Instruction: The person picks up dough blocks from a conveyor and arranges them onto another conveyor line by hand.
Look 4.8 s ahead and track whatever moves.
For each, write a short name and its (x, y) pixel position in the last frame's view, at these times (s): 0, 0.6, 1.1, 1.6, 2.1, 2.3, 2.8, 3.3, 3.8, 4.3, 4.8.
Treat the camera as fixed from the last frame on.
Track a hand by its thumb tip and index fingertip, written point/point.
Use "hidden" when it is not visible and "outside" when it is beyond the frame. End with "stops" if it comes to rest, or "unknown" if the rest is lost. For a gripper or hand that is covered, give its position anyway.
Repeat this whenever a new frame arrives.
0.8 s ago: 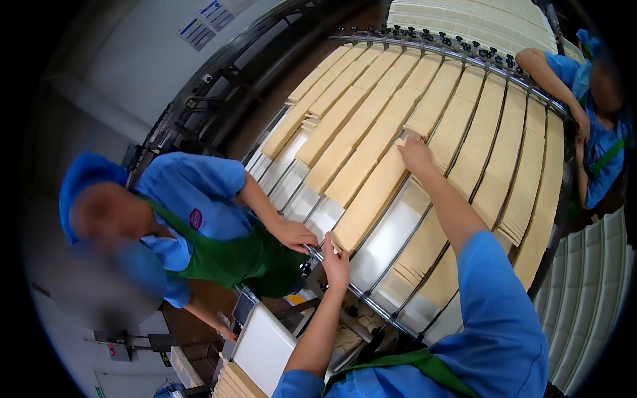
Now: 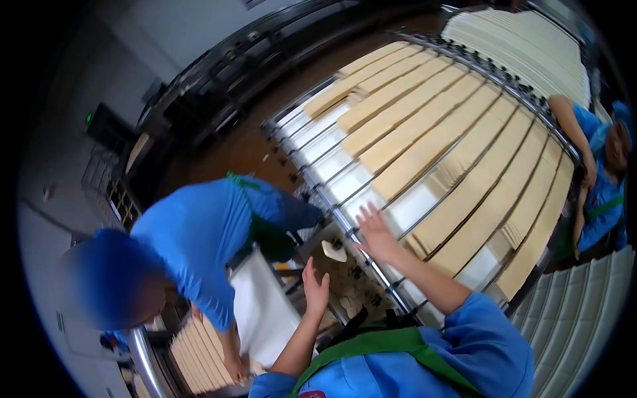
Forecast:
long rectangular dough block: hidden (217, 345) (217, 345) (214, 345) (228, 337) (245, 330) (269, 314) (357, 244) (401, 213) (416, 212) (416, 212)
left hand: (325, 276)/(313, 259) (276, 363)/(275, 359) (239, 370)/(228, 378) (235, 369)/(227, 375) (246, 369)/(229, 365) (253, 364)/(234, 354) (264, 345)/(240, 330) (306, 278)/(299, 260) (352, 254)/(343, 229) (342, 262)/(331, 240) (316, 336)/(314, 329)
right hand: (357, 243)/(363, 214) (352, 264)/(359, 262) (335, 274)/(339, 270) (208, 324)/(197, 315) (219, 311)/(213, 299) (249, 305)/(245, 286) (297, 308)/(286, 278) (393, 208)/(415, 196) (433, 176)/(447, 171) (425, 192)/(446, 173) (352, 293)/(355, 283)

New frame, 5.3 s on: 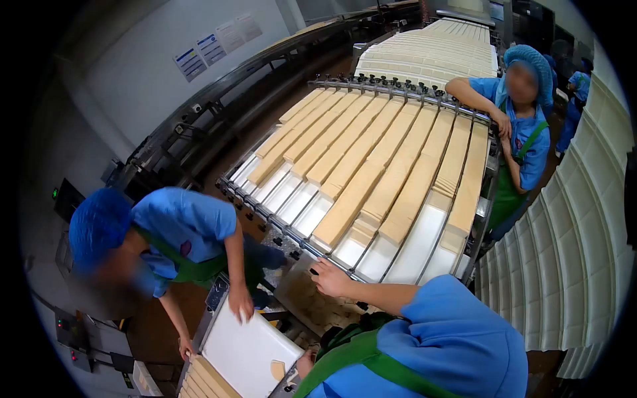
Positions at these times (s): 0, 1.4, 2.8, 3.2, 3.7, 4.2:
long rectangular dough block: (204, 384) (204, 384) (204, 384) (229, 382) (254, 357) (303, 321)
left hand: (318, 355)/(316, 352) (302, 360)/(308, 362) outside outside (260, 392)/(239, 388) (288, 363)/(261, 348)
right hand: (318, 286)/(318, 281) (317, 288)/(317, 284) (229, 356)/(216, 348) (204, 367)/(193, 359) (241, 343)/(233, 318) (322, 313)/(308, 282)

